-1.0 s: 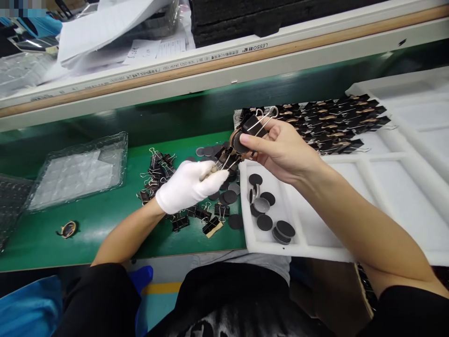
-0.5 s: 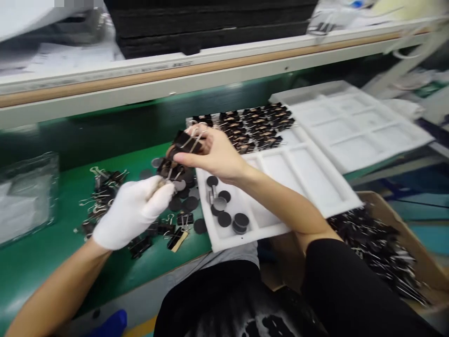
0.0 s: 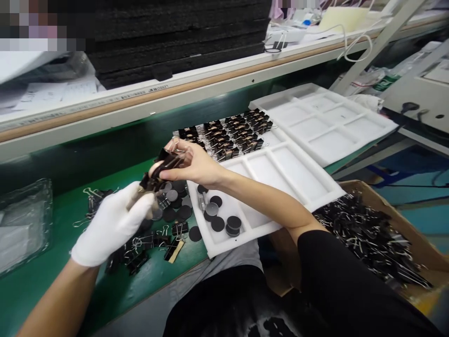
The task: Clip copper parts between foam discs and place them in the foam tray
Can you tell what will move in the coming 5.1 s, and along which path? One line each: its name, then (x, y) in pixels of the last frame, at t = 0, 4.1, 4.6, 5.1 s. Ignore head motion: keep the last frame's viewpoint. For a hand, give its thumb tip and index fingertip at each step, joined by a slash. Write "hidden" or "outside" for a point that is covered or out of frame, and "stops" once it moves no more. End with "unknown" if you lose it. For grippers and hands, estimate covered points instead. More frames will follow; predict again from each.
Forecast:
round copper part: outside outside outside (45, 276)
left hand: (150, 186)/(157, 199) outside (69, 278)/(42, 272) (73, 274)/(51, 272)

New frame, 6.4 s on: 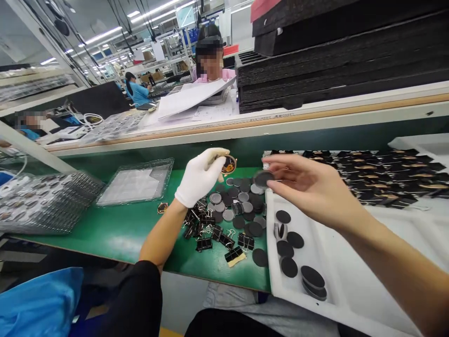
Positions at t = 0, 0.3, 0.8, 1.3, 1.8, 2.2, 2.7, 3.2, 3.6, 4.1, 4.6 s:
round copper part: (228, 166) (245, 169) (255, 181) (258, 184) (260, 188) (265, 204) (267, 207) (258, 190) (258, 187) (266, 172) (270, 167)
dark foam disc: (263, 179) (254, 175) (256, 182) (260, 186) (265, 190) (266, 204) (267, 208) (260, 191) (259, 188) (268, 174) (273, 169)
black binder clip: hidden hidden hidden hidden (252, 180) (256, 197) (257, 203) (251, 192) (249, 191) (257, 184) (267, 179)
left hand: (223, 161)/(228, 156) (243, 169)/(248, 162) (251, 181)/(251, 172) (211, 211)/(205, 212) (243, 176)/(233, 186) (260, 215)/(233, 213) (263, 218)/(237, 216) (260, 201)/(240, 208) (260, 197)/(238, 205) (256, 194)/(236, 202) (246, 197)/(235, 208)
right hand: (268, 183)/(262, 170) (256, 178)/(259, 167) (252, 188)/(252, 182) (256, 186)/(256, 184) (265, 191)/(259, 195) (266, 207)/(263, 204) (267, 210)/(266, 207) (257, 186)/(259, 191) (257, 188)/(260, 188) (264, 171)/(266, 174) (268, 167)/(270, 169)

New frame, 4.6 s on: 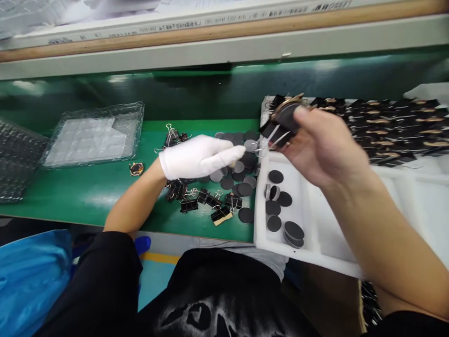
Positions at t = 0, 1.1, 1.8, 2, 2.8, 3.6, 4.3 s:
round copper part: (288, 110) (252, 153) (259, 160) (260, 157) (282, 157) (266, 148) outside
dark foam disc: (290, 116) (255, 155) (262, 162) (263, 158) (282, 160) (265, 154) outside
black binder clip: (276, 132) hidden hidden hidden (301, 151) (287, 152) outside
black binder clip: hidden (240, 142) (247, 153) (247, 152) (264, 168) (251, 151) outside
left hand: (242, 158)/(225, 171) (242, 146)/(215, 157) (249, 168)/(221, 171) (245, 163)/(221, 169) (259, 180)/(231, 181) (257, 155)/(243, 158) (183, 162)/(191, 155)
right hand: (286, 110)/(281, 117) (251, 155)/(242, 153) (258, 168)/(252, 166) (261, 162)/(256, 161) (282, 167)/(273, 164) (264, 164)/(263, 110) outside

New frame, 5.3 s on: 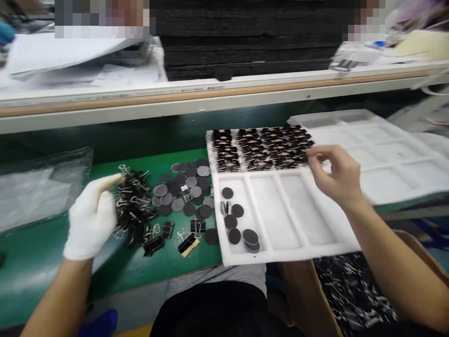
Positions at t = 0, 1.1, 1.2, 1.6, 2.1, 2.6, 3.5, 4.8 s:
round copper part: (81, 224) (81, 224) (81, 227) (81, 233) (135, 189) (188, 182) (188, 189) (204, 164)
dark foam disc: hidden hidden hidden hidden hidden (194, 180) (196, 188) (212, 160)
binder clip with yellow tape: (188, 245) (188, 245) (188, 245) (188, 245) (188, 245) (188, 245) (189, 176) (202, 168)
left hand: (112, 194)/(123, 174) (114, 190)/(119, 181) (96, 217)/(90, 200) (99, 236)/(90, 226) (165, 196)/(149, 168) (196, 198)/(191, 173) (185, 169)/(170, 187) (200, 182)/(178, 197)

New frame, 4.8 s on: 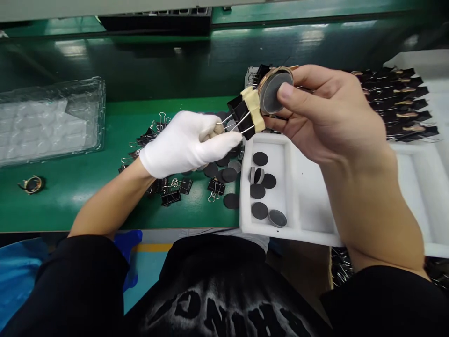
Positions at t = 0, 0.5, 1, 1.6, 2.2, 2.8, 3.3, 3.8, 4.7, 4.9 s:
round copper part: (275, 89) (270, 97) (299, 70) (245, 129) (255, 129) (282, 124) (285, 135) (281, 128) (341, 113) (448, 101)
dark foam disc: (277, 92) (274, 98) (302, 73) (247, 131) (256, 132) (283, 124) (287, 139) (291, 133) (298, 122) (409, 110)
binder clip with yellow tape: (247, 111) (246, 111) (283, 101) (247, 150) (252, 152) (296, 127) (311, 128) (294, 133) (307, 117) (434, 104)
black binder clip: hidden hidden hidden (211, 94) (228, 122) (249, 129) (263, 150) (254, 125) (279, 123) (362, 116)
left hand: (243, 132)/(206, 149) (245, 133)/(212, 153) (232, 184)/(208, 175) (207, 83)/(195, 119) (239, 138)/(196, 149) (242, 141)/(212, 158) (258, 163)/(223, 167) (240, 99)/(240, 156) (226, 141)/(232, 111) (224, 145)/(227, 119)
right hand: (272, 89)/(280, 84) (262, 107)/(272, 91) (285, 67)/(287, 74) (242, 126)/(237, 130) (245, 137)/(236, 137) (270, 133)/(270, 124) (278, 149)/(277, 132) (263, 135)/(273, 130) (298, 133)/(300, 128) (386, 121)/(396, 108)

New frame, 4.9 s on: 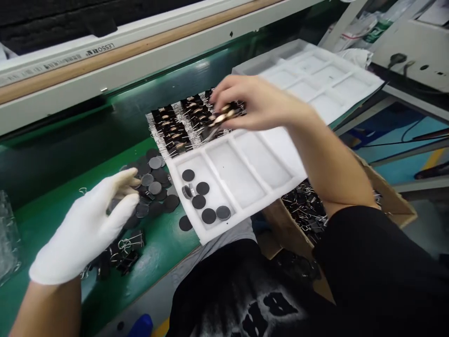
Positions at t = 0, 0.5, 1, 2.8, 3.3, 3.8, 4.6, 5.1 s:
round copper part: (223, 116) (273, 118) hidden hidden hidden hidden hidden hidden
dark foam disc: (224, 120) (274, 120) hidden hidden hidden hidden hidden hidden
binder clip with yellow tape: (235, 110) (280, 114) hidden hidden hidden hidden hidden hidden
black binder clip: (210, 131) (265, 123) hidden hidden hidden hidden hidden hidden
round copper part: outside outside outside hidden (35, 325) (56, 244) (70, 198) (77, 210)
dark foam disc: hidden hidden (200, 192) hidden hidden (176, 178) (145, 175) (147, 182)
left hand: (136, 197)/(135, 173) (142, 206)/(149, 183) outside/(18, 241) (37, 303)/(3, 304) (64, 297)/(35, 304) (56, 236)/(62, 216) (71, 193)/(75, 192) (72, 202)/(59, 218)
right hand: (222, 129)/(219, 121) (267, 128)/(269, 117) (241, 164)/(232, 160) unknown

